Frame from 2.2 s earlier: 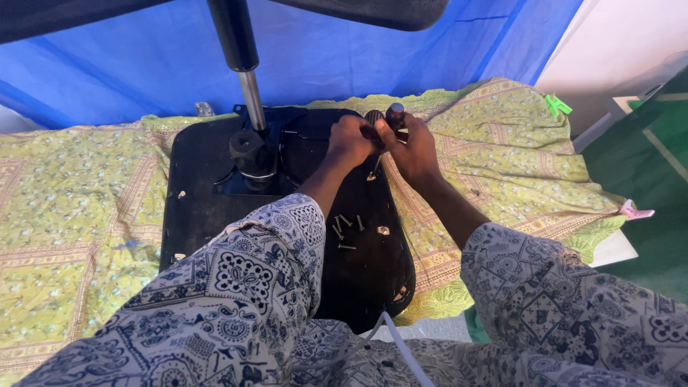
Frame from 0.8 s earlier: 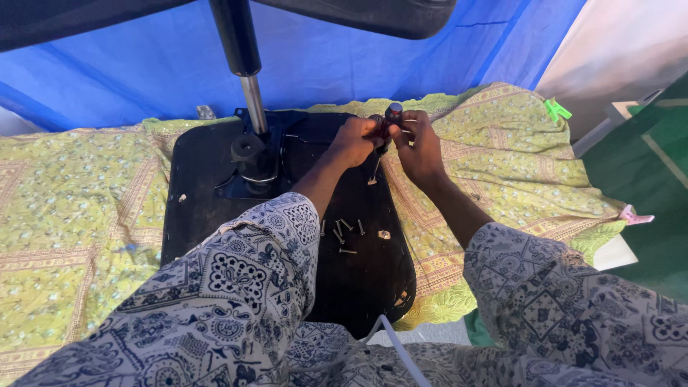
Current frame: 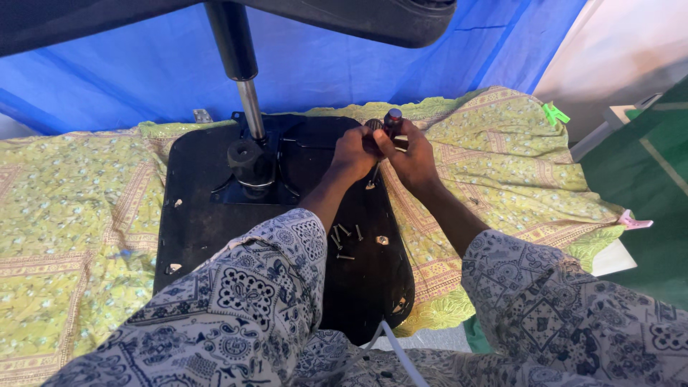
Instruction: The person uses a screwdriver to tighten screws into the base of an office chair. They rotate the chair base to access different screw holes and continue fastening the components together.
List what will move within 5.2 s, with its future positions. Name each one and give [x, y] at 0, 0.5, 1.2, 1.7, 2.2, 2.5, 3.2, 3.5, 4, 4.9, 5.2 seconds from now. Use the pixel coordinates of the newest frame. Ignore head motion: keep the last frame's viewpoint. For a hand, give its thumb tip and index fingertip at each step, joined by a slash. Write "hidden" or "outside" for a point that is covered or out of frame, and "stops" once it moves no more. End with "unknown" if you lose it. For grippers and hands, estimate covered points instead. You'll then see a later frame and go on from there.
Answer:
left hand: [388, 152]/[377, 139] [381, 147]/[379, 140] [383, 150]/[378, 142] [381, 147]/[380, 137] [384, 153]/[380, 141] [383, 150]/[371, 139] [363, 183]/[368, 174] [369, 183]/[367, 175] [369, 181]/[358, 174] [367, 177]/[362, 176] [372, 172]/[359, 169]
right hand: [383, 135]/[389, 124] [389, 132]/[389, 119] [384, 134]/[393, 122] [391, 133]/[394, 120] [390, 135]/[395, 117] [377, 132]/[390, 118] [381, 135]/[401, 119] [380, 129]/[389, 112] [381, 132]/[388, 107] [405, 117]/[421, 104] [412, 124]/[430, 111]

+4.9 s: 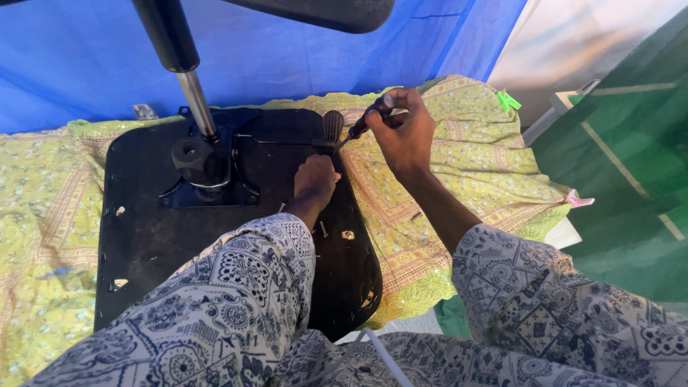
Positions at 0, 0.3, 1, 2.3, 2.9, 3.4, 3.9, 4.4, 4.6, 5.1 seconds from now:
red and black screwdriver: [360, 126] [367, 135] [353, 138] [350, 132] [351, 135] [345, 128] stops
left hand: [336, 175]/[331, 174] [341, 170]/[327, 168] [334, 178]/[329, 172] [345, 152]/[342, 144] [352, 156]/[345, 143] [351, 152]/[342, 136] [351, 154]/[350, 139] [349, 149]/[356, 136] [349, 154]/[341, 140] [349, 154]/[348, 141]
right hand: [371, 114]/[386, 101] [379, 120]/[395, 107] [363, 123]/[374, 107] [353, 116]/[357, 91] [342, 122]/[355, 93] [338, 124]/[366, 107] [350, 120]/[357, 100] [358, 114]/[362, 93] [347, 115]/[362, 93] [351, 118]/[350, 91]

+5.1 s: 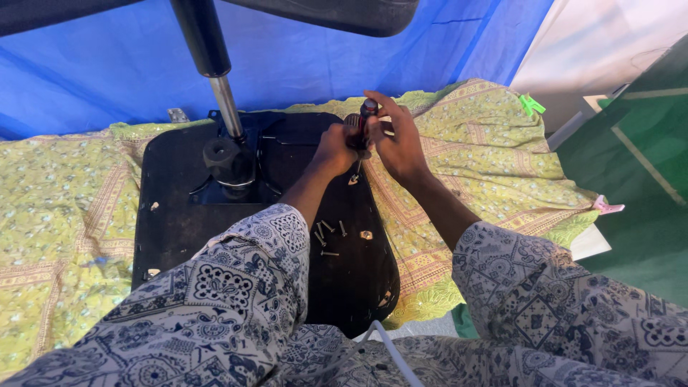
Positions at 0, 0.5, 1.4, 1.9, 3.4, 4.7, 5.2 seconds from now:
red and black screwdriver: [364, 134] [371, 137] [367, 133] [373, 137] [372, 214] stops
bunch of metal screws: [327, 234] [327, 234] [327, 234] [327, 234] [328, 230] [233, 242] [227, 212]
left hand: [368, 156]/[367, 143] [372, 157]/[368, 142] [368, 152]/[362, 135] [353, 178]/[354, 172] [353, 243]/[355, 222] [261, 242]/[255, 233] [238, 199]/[227, 202]
right hand: [370, 120]/[369, 94] [376, 120]/[382, 99] [369, 120]/[378, 96] [379, 129]/[392, 101] [373, 236]/[389, 225] [374, 241]/[388, 226] [373, 242]/[386, 227]

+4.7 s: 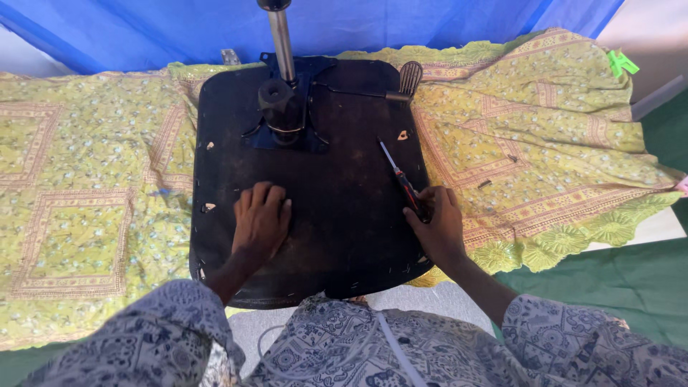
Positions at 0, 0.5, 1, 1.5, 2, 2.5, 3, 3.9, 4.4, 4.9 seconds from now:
red and black screwdriver: [404, 183] [403, 186] [403, 184] [409, 180] [399, 185] [388, 189] [391, 192] [397, 176] [382, 184] [368, 183]
bunch of metal screws: [261, 200] [256, 167] [280, 177] [299, 169] [292, 166] stops
metal screw: hidden hidden hidden hidden hidden hidden hidden hidden [302, 179] [323, 199]
left hand: [289, 202]/[283, 193] [268, 153]/[257, 156] [302, 207]/[240, 194] [317, 186]/[270, 159] [309, 266]/[275, 196] [297, 269]/[274, 195] [315, 189]/[300, 181] [335, 209]/[319, 170] [309, 183]/[309, 178] [331, 200]/[318, 197]
right hand: [407, 211]/[424, 197] [405, 213]/[422, 199] [407, 213]/[423, 196] [411, 217]/[423, 193] [404, 222]/[410, 209] [376, 266]/[382, 208] [379, 266]/[388, 209] [415, 211]/[416, 163] [397, 226]/[396, 191] [369, 227]/[366, 201]

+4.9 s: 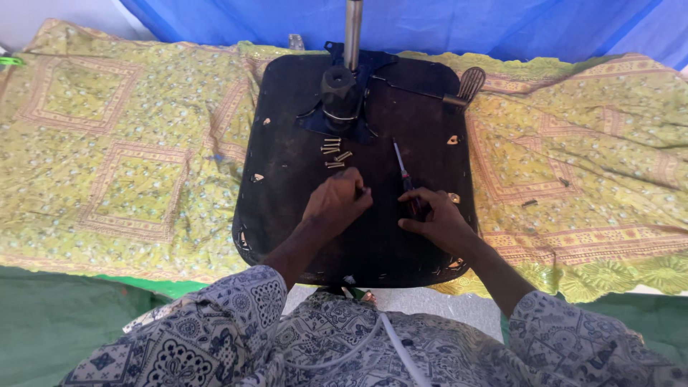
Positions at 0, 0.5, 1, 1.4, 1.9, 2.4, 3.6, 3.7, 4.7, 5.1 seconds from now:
red and black screwdriver: [407, 183] [403, 184] [406, 184] [410, 196] [418, 194] [415, 195] [404, 195] [405, 194] [294, 190] [259, 194]
metal screw: [360, 190] [352, 197] [290, 204] [282, 220] [253, 212] [253, 245] [233, 238] [237, 237] [240, 232] [237, 228]
left hand: [368, 193]/[356, 188] [360, 201]/[349, 195] [301, 204]/[292, 206] [291, 221]/[286, 218] [252, 218]/[254, 210] [249, 240]/[255, 232] [234, 245]/[229, 239] [238, 247]/[232, 242] [242, 238]/[237, 233] [239, 233]/[233, 225]
right hand: [401, 226]/[402, 200] [399, 225]/[401, 201] [399, 225]/[404, 203] [397, 216]/[430, 223] [404, 211]/[430, 221] [403, 210]/[425, 218] [395, 224]/[416, 199] [396, 223]/[416, 198] [304, 188]/[305, 169] [265, 189]/[269, 170]

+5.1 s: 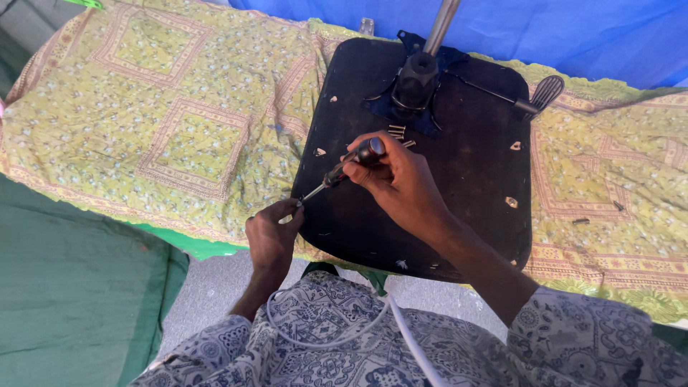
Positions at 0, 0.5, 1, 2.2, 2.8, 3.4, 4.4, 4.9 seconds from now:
red and black screwdriver: [338, 173] [321, 173] [319, 175] [284, 168] [303, 174] [300, 173] [290, 171] [299, 160]
metal screw: [299, 204] [296, 203] [298, 205] [293, 213] [297, 215] [292, 220] [293, 212] [295, 214]
left hand: [300, 209]/[295, 201] [299, 207]/[294, 201] [301, 209]/[297, 203] [289, 213]/[286, 190] [297, 196]/[308, 183] [305, 196]/[297, 178] [300, 211]/[297, 207] [290, 213]/[292, 205]
right hand: [347, 169]/[353, 151] [327, 173]/[331, 151] [321, 177]/[325, 156] [272, 181]/[275, 147] [289, 186]/[268, 146] [277, 169]/[317, 157] [280, 175]/[278, 145] [293, 159]/[293, 129]

